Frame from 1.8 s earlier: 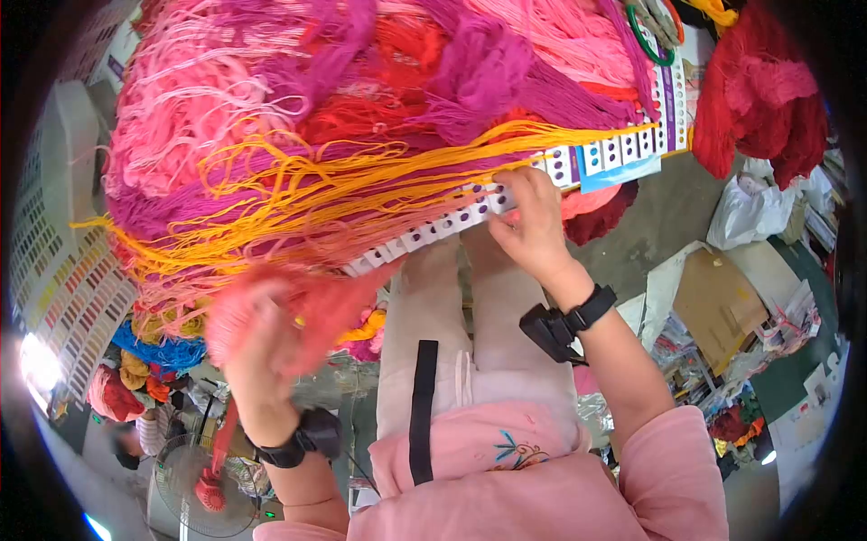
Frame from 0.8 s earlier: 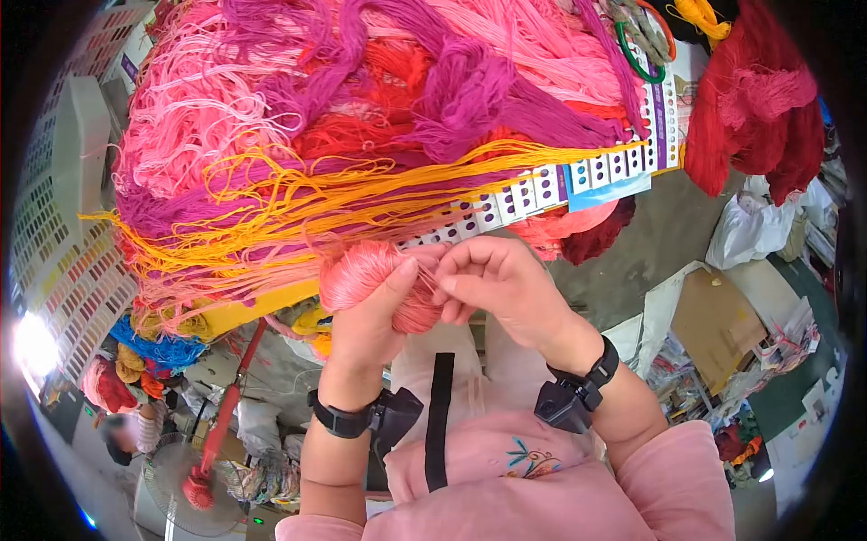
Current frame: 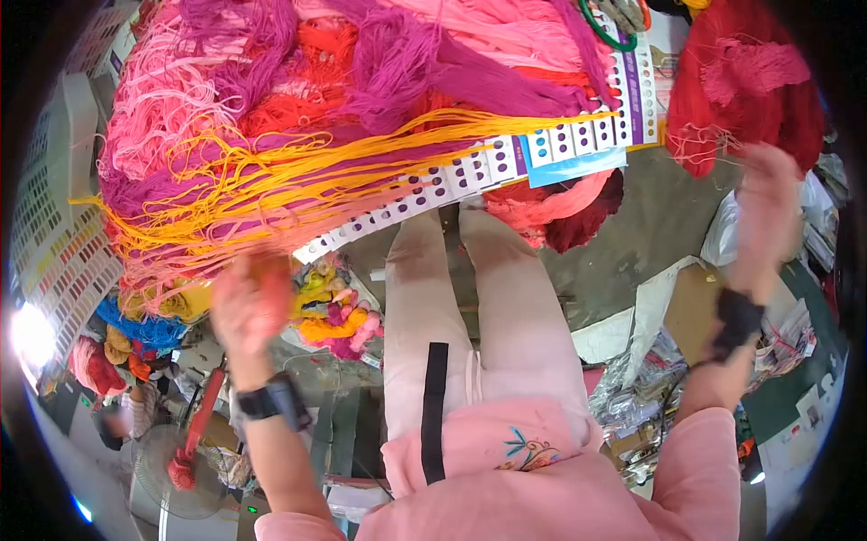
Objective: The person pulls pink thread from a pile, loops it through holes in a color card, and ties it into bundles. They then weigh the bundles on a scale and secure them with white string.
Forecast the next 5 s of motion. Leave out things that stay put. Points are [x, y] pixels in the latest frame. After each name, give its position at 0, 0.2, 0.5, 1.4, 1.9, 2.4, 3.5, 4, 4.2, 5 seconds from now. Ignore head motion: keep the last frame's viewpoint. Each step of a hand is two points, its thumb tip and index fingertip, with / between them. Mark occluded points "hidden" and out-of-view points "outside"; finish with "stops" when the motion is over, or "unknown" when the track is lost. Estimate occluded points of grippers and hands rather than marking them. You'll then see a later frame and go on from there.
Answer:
salmon pink thread skein: [264, 287] [353, 230] [385, 207] [323, 234] [337, 255] [385, 242] [256, 296] [411, 198] [410, 198] [380, 218]
white and purple perforated color cards: [461, 176] [461, 176] [457, 181] [436, 194] [438, 191] [460, 176] [460, 176] [478, 165] [477, 170] [463, 182]
left hand: [227, 278]/[239, 265] [408, 200]/[419, 197] [442, 195]/[447, 197] [317, 201]/[334, 187] [330, 229]/[377, 209] [360, 198]/[427, 194] [207, 292]/[218, 275] [474, 185]/[478, 189] [466, 185]/[471, 198] [398, 197]/[404, 198]
right hand: [765, 168]/[756, 147] [487, 168]/[489, 162] [480, 184]/[481, 168] [456, 204]/[459, 166] [459, 206]/[462, 185] [434, 226]/[429, 232] [764, 203]/[760, 193] [500, 170]/[499, 156] [499, 180]/[498, 161] [483, 193]/[484, 162]

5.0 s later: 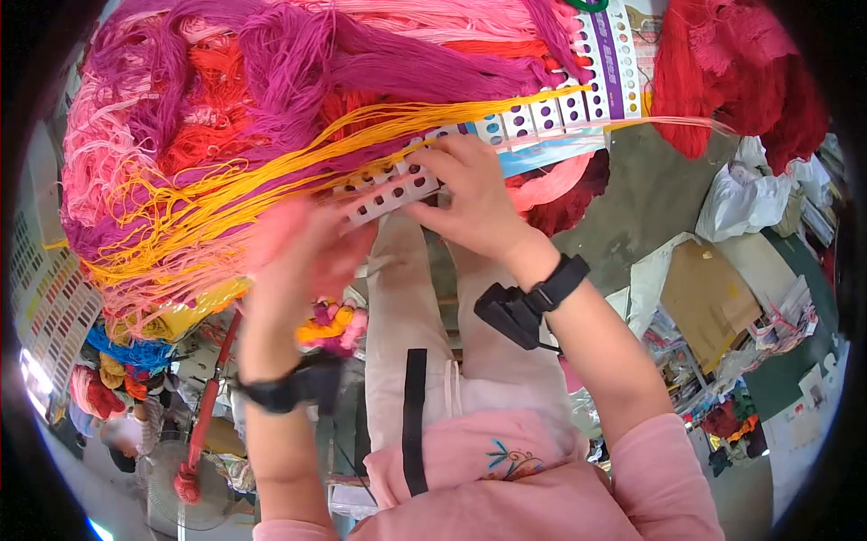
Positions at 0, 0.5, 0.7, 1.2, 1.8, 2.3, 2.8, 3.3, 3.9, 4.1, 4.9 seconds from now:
salmon pink thread skein: [305, 243] [264, 312] [304, 284] [318, 280] [239, 300] [341, 211] [369, 193] [370, 192] [176, 332] [260, 333] [359, 276]
white and purple perforated color cards: [404, 187] [381, 195] [406, 176] [406, 176] [406, 176] [439, 157] [440, 156] [438, 164] [414, 182] [395, 188] [441, 160]
left hand: [321, 218]/[331, 216] [235, 290]/[286, 256] [268, 243]/[339, 215] [273, 236]/[362, 214] [184, 293]/[182, 294] [418, 177]/[427, 181] [437, 166]/[453, 164] [393, 161]/[411, 138] [118, 329]/[129, 306] [219, 306]/[297, 261] [339, 225]/[413, 206]
right hand: [424, 199]/[421, 163] [404, 208]/[406, 186] [345, 266]/[345, 263] [355, 264]/[350, 270] [715, 209]/[710, 197] [467, 151]/[471, 144] [461, 187]/[454, 157] [474, 175]/[463, 163] [440, 183]/[443, 143] [418, 222]/[420, 202] [393, 252]/[375, 241]

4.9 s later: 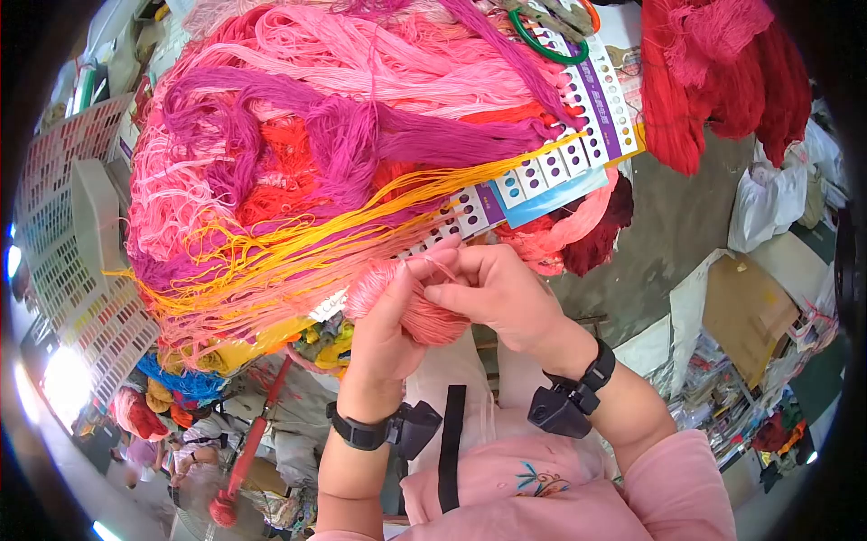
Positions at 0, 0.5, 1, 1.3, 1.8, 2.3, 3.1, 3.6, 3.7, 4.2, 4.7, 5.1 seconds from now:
salmon pink thread skein: [410, 300] [311, 312] [435, 233] [446, 222] [460, 238] [286, 314] [439, 276] [458, 274] [459, 273] [301, 330] [466, 212] [469, 205]
white and purple perforated color cards: [467, 212] [467, 212] [467, 212] [509, 193] [501, 200] [488, 209] [495, 205] [495, 205] [495, 205] [495, 205] [522, 180] [515, 190]
left hand: [395, 264]/[448, 249] [250, 305]/[252, 300] [503, 210]/[507, 206] [509, 210]/[512, 216] [466, 198]/[480, 191] [205, 292]/[216, 279] [466, 252]/[491, 239] [458, 239]/[488, 234] [457, 237]/[488, 236] [245, 317]/[243, 314] [524, 191]/[526, 195] [517, 188]/[528, 193]
right hand: [435, 281]/[421, 274] [716, 208]/[709, 205] [543, 176]/[544, 168] [532, 192]/[528, 177] [532, 203]/[527, 185] [512, 208]/[513, 176] [505, 255]/[495, 260] [488, 266]/[477, 262] [494, 264]/[484, 263] [781, 212]/[779, 211] [551, 175]/[550, 165] [543, 199]/[539, 177]

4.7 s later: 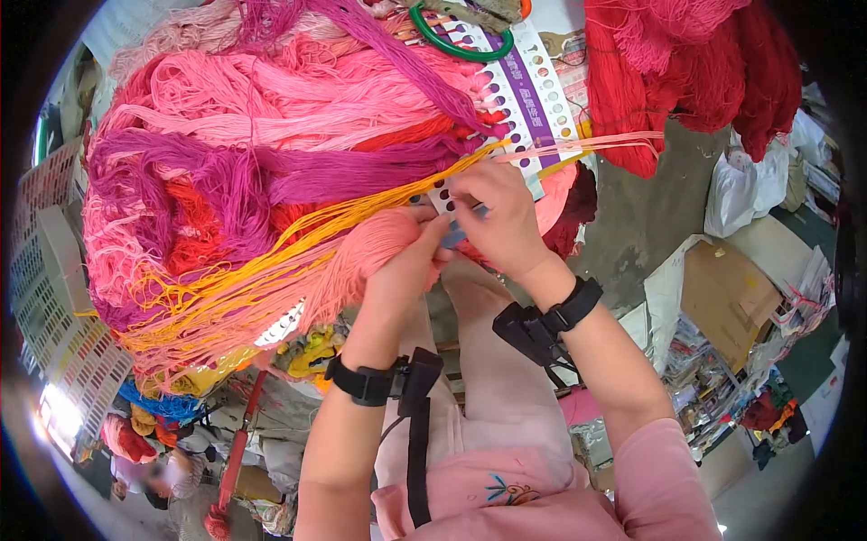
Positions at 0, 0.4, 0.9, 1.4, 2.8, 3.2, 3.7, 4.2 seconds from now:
salmon pink thread skein: [373, 246] [378, 238] [392, 233] [236, 377] [242, 351] [380, 244] [396, 224] [411, 218]
white and purple perforated color cards: [440, 200] [438, 210] [455, 214] [407, 231] [409, 229] [449, 198] [448, 200] [467, 205]
left hand: [436, 217]/[442, 220] [430, 213]/[444, 217] [435, 225]/[444, 216] [193, 360]/[213, 331] [179, 347]/[179, 330] [446, 207]/[454, 204] [450, 202]/[462, 203] [453, 217]/[460, 208]
right hand: [465, 197]/[462, 187] [455, 227]/[447, 204] [460, 227]/[452, 201] [441, 229]/[441, 198] [780, 219]/[778, 206] [492, 178]/[491, 170] [474, 216]/[468, 192] [481, 202]/[474, 181]

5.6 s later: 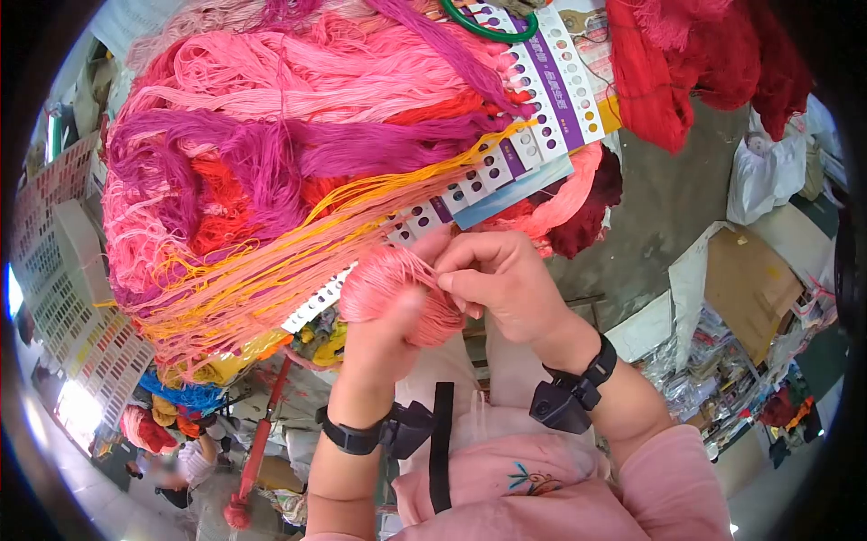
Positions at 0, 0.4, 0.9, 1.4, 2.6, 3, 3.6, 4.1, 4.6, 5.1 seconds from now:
salmon pink thread skein: [397, 291] [407, 297] [406, 293] [414, 284] [445, 189] [448, 191] [474, 170] [255, 345] [369, 291] [374, 294]
white and purple perforated color cards: [447, 203] [447, 203] [447, 203] [447, 203] [502, 164] [497, 172] [526, 168] [465, 191] stops
left hand: [391, 264]/[442, 235] [411, 267]/[461, 249] [408, 259]/[459, 239] [429, 259]/[464, 240] [503, 167]/[512, 172] [476, 159]/[489, 154] [507, 156]/[520, 151] [174, 323]/[184, 304] [345, 240]/[425, 218] [388, 248]/[437, 240]
right hand: [447, 280]/[442, 286] [472, 283]/[453, 274] [447, 277]/[432, 268] [474, 267]/[468, 270] [531, 171]/[524, 139] [535, 165]/[527, 147] [545, 158]/[537, 144] [515, 172]/[518, 131] [428, 264]/[424, 268] [473, 269]/[466, 276]

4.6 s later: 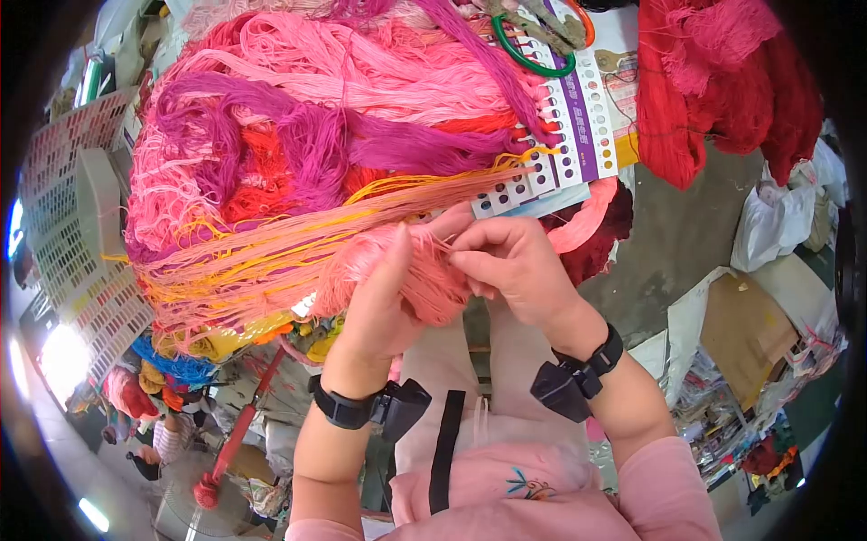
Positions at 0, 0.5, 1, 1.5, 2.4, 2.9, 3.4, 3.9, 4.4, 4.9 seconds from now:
salmon pink thread skein: [404, 273] [410, 275] [295, 304] [500, 183] [522, 170] [264, 349] [350, 472] [319, 489] [338, 468] [329, 465]
white and purple perforated color cards: [504, 193] [504, 193] [504, 193] [563, 167] [564, 182] [494, 197] [422, 226] stops
left hand: [393, 221]/[461, 216] [429, 235]/[471, 235] [246, 279]/[260, 264] [561, 178]/[560, 182] [568, 176]/[575, 168] [205, 347]/[217, 333] [317, 484]/[325, 487] [301, 499]/[311, 485] [333, 466]/[333, 462] [332, 499]/[330, 488]
right hand: [460, 256]/[456, 260] [501, 264]/[495, 270] [806, 245]/[803, 239] [583, 171]/[584, 161] [587, 174]/[582, 165] [553, 193]/[561, 156] [408, 501]/[403, 495] [349, 509]/[356, 499] [350, 475]/[340, 470] [324, 436]/[328, 427]

